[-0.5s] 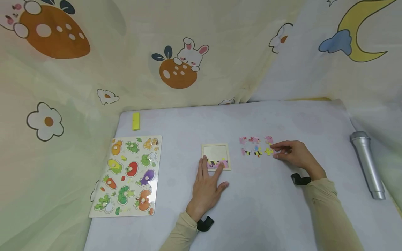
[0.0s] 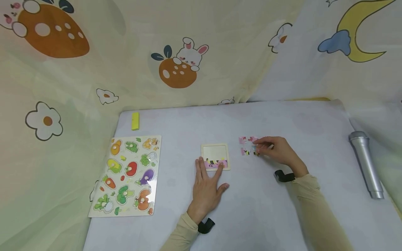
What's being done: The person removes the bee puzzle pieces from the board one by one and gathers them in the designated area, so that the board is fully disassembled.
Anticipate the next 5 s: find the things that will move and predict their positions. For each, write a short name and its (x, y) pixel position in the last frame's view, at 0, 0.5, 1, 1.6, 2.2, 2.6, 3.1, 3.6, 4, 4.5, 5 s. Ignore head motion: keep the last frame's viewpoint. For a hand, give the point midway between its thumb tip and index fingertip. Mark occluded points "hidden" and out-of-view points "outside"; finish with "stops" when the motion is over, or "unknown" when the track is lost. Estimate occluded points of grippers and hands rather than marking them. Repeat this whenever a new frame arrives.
pink corner puzzle piece with bee tail: (208, 164) (208, 164) (208, 164) (207, 165) (207, 163) (215, 156) (230, 151) (244, 157) (245, 163) stops
left hand: (226, 175) (225, 175) (231, 184) stops
right hand: (258, 148) (218, 155) (212, 156) (209, 161) (210, 161) (215, 153) (230, 149) (246, 158) (249, 164) stops

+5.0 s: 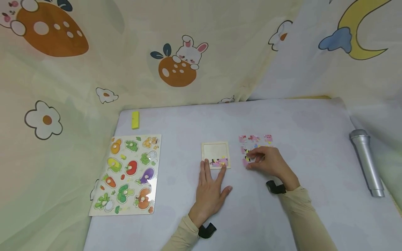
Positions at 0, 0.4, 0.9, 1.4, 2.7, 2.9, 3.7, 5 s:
pink edge puzzle piece with bee stripes and legs: (215, 162) (215, 162) (214, 162) (214, 163) (219, 156) (224, 154) (257, 154) (260, 160)
right hand: (249, 162) (228, 157) (216, 162) (217, 165) (221, 155) (226, 154) (259, 156) (266, 163)

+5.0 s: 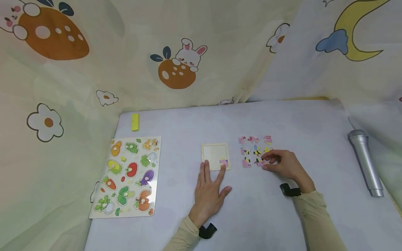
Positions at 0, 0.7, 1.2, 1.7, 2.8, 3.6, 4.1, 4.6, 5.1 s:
pink corner puzzle piece with orange spot: (224, 162) (224, 162) (224, 162) (224, 162) (224, 163) (222, 163) (223, 162) (242, 158) (267, 158)
right hand: (265, 164) (264, 164) (254, 161) (230, 161) (226, 164) (223, 165) (225, 164) (244, 159) (270, 159)

